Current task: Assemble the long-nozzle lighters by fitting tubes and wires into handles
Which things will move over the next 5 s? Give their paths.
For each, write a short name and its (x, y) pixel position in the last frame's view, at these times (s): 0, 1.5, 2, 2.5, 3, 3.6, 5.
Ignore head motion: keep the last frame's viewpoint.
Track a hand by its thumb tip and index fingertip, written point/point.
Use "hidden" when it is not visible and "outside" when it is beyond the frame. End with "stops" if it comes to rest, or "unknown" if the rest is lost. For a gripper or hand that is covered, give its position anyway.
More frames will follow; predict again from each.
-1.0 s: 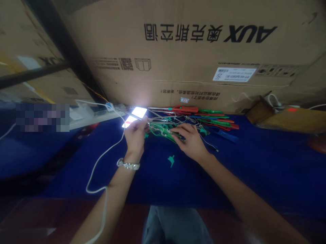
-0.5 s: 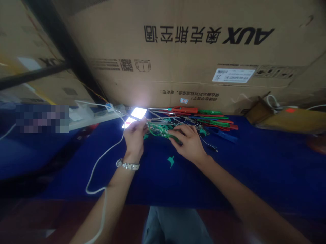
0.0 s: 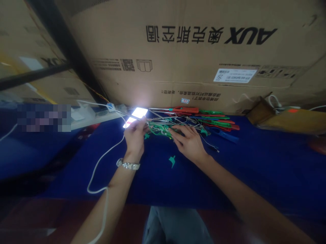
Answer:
black and yellow screwdriver: (178, 132) hidden hidden hidden hidden (172, 136) (170, 136)
left hand: (149, 117)/(146, 124) (154, 118)/(152, 124) (156, 119)/(155, 124) (157, 119)/(157, 124) (163, 123)/(160, 127) (166, 124)/(164, 128) (162, 122)/(161, 126)
right hand: (174, 136)/(167, 131) (168, 133)/(165, 135) (168, 132)/(166, 135) (164, 140)/(165, 137) (165, 135)/(163, 136) (164, 135)/(166, 132) (167, 133)/(167, 133)

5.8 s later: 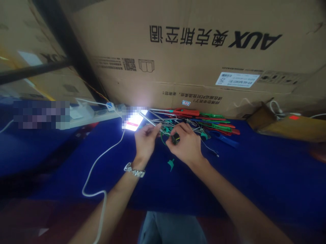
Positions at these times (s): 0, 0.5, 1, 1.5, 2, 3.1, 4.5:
black and yellow screwdriver: (175, 138) (180, 139) (180, 139) (180, 143) (180, 143) (179, 144) (176, 141)
left hand: (162, 124)/(160, 129) (159, 123)/(158, 127) (161, 123)/(158, 128) (153, 120)/(153, 124) (156, 120)/(154, 123) (159, 121)/(160, 119) (162, 123)/(163, 120)
right hand: (172, 137)/(172, 136) (173, 139)/(173, 137) (170, 140)/(169, 137) (171, 138)/(165, 135) stops

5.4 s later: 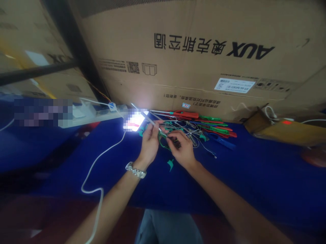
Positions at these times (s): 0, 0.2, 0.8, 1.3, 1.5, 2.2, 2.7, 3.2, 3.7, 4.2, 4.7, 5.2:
green lighter body with metal nozzle: (162, 135) (161, 136) (165, 135) (167, 136) (167, 136) (167, 135) (169, 134) (169, 135) (167, 134) (170, 138) (167, 138) (166, 138)
black and yellow screwdriver: (175, 142) (175, 143) (179, 142) (179, 142) (179, 141) (181, 141) (181, 138) (181, 140) (181, 140) (183, 140) (180, 141) (179, 142)
left hand: (159, 123)/(163, 122) (158, 122)/(162, 122) (164, 125)/(164, 123) (169, 131)/(166, 129) (169, 131)/(167, 128) (168, 128)/(167, 128) (169, 129)/(168, 128) (169, 129)/(167, 127) (167, 127)/(166, 130) (170, 132)/(169, 127) (164, 126)/(166, 129) (161, 123)/(163, 129)
right hand: (168, 139)/(167, 138) (168, 139)/(166, 140) (172, 138)/(171, 141) (172, 138)/(171, 139) (172, 138)/(171, 137) (174, 137)/(169, 135) (174, 135)/(173, 135) (174, 135)/(172, 136) (172, 136)/(171, 134) (171, 136)/(169, 137) (169, 139)/(167, 139) (169, 140)/(167, 140)

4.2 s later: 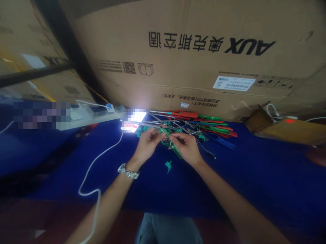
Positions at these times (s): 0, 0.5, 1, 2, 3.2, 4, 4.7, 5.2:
left hand: (167, 133)/(166, 127) (160, 127)/(163, 130) (157, 125)/(160, 130) (163, 129)/(169, 129) (155, 127)/(161, 134) (160, 127)/(164, 131) (160, 130)/(161, 130) (162, 133)/(162, 135)

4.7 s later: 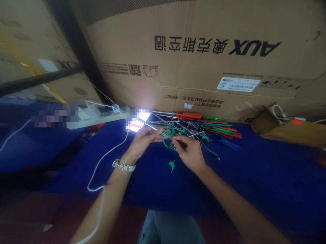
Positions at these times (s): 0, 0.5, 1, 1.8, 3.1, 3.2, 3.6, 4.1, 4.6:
green lighter body with metal nozzle: (168, 138) (168, 139) (173, 138) (177, 134) (209, 136) (209, 137) (205, 136) (199, 133) (182, 129)
black and yellow screwdriver: (182, 144) (182, 145) (187, 143) (190, 141) hidden hidden hidden (179, 144) (179, 144)
green handle cover half: hidden hidden hidden hidden hidden hidden hidden (218, 124) (188, 127)
left hand: (165, 130)/(166, 130) (166, 133)/(166, 135) (171, 130)/(169, 133) (179, 127)/(177, 128) (212, 126)/(201, 130) (210, 127)/(200, 130) (204, 125)/(194, 129) (196, 121)/(188, 126) (181, 120)/(175, 127)
right hand: (175, 140)/(171, 139) (175, 141)/(171, 140) (179, 140)/(175, 140) (183, 137)/(179, 137) (224, 134)/(219, 133) (220, 132)/(218, 129) (212, 130)/(211, 128) (218, 128)/(213, 123) (185, 135)/(184, 120)

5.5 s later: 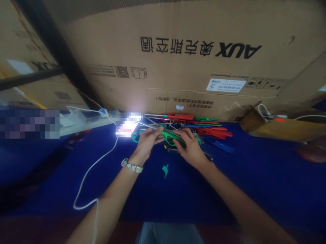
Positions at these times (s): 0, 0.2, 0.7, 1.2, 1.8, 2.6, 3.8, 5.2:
green handle cover half: (173, 136) (172, 137) (173, 136) (172, 139) (173, 140) (176, 139) (177, 138) (166, 144)
left hand: (165, 127)/(162, 130) (164, 127)/(162, 129) (165, 127)/(164, 130) (166, 127)/(165, 131) (163, 125)/(167, 130) (170, 132)/(170, 128) (166, 130)/(165, 127) (154, 115)/(160, 125)
right hand: (176, 139)/(171, 133) (175, 138)/(170, 135) (177, 136)/(171, 132) (171, 145)/(167, 129) (169, 147)/(168, 129) (172, 142)/(171, 129) (172, 141)/(178, 147) (165, 151)/(172, 160)

